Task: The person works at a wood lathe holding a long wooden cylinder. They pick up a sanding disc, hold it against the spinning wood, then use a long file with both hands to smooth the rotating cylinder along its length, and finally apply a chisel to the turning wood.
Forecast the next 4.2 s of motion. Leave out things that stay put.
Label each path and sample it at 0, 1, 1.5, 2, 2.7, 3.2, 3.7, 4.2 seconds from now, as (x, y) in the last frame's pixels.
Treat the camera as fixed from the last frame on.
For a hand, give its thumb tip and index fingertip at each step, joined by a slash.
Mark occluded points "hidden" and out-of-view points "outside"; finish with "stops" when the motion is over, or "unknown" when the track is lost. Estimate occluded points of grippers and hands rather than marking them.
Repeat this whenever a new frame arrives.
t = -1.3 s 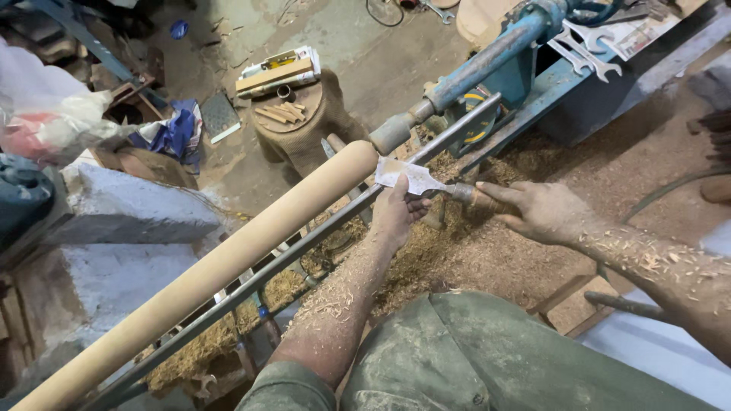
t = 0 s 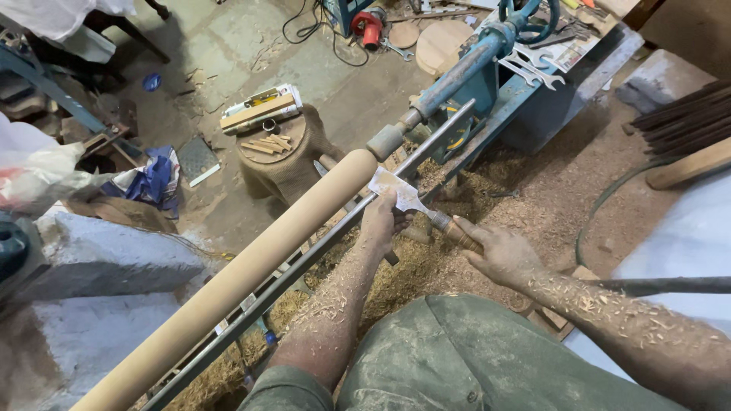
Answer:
wide flat chisel with wooden handle: (429, 213) (416, 227) (410, 230) (413, 229) (423, 220) (432, 205) (441, 175) (441, 182)
left hand: (391, 191)/(405, 197) (384, 193)/(396, 201) (379, 197)/(392, 209) (381, 196)/(393, 204) (388, 190)/(398, 195) (392, 187)/(400, 191) (398, 178)/(410, 185) (400, 183)/(412, 189)
right hand: (467, 256)/(458, 214) (439, 277)/(442, 234) (429, 282)/(436, 240) (435, 279)/(441, 238) (446, 265)/(448, 225) (466, 241)/(458, 204) (488, 192)/(463, 165) (490, 200)/(463, 171)

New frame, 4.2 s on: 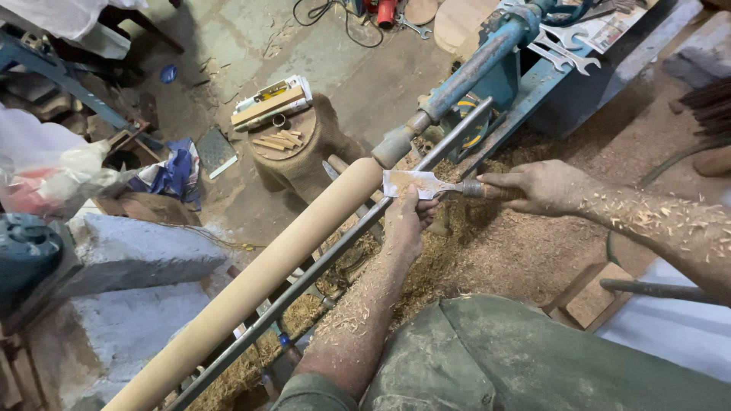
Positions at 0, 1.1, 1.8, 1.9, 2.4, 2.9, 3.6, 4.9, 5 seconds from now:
wide flat chisel with wooden handle: (456, 187) (450, 216) (438, 227) (436, 229) (427, 234) (414, 246) (455, 225) (452, 199) (451, 202)
left hand: (411, 187)/(425, 193) (407, 197)/(415, 209) (403, 197)/(408, 218) (402, 197)/(407, 218) (398, 198)/(405, 210) (385, 210)/(394, 221) (410, 209)/(419, 226) (400, 192)/(414, 206) (400, 191)/(413, 206)
right hand: (509, 209)/(479, 176) (486, 260)/(476, 219) (463, 280)/(466, 236) (454, 283)/(458, 236) (445, 295)/(450, 246) (430, 304)/(436, 256) (493, 269)/(490, 232) (496, 228)/(481, 195) (494, 234)/(482, 199)

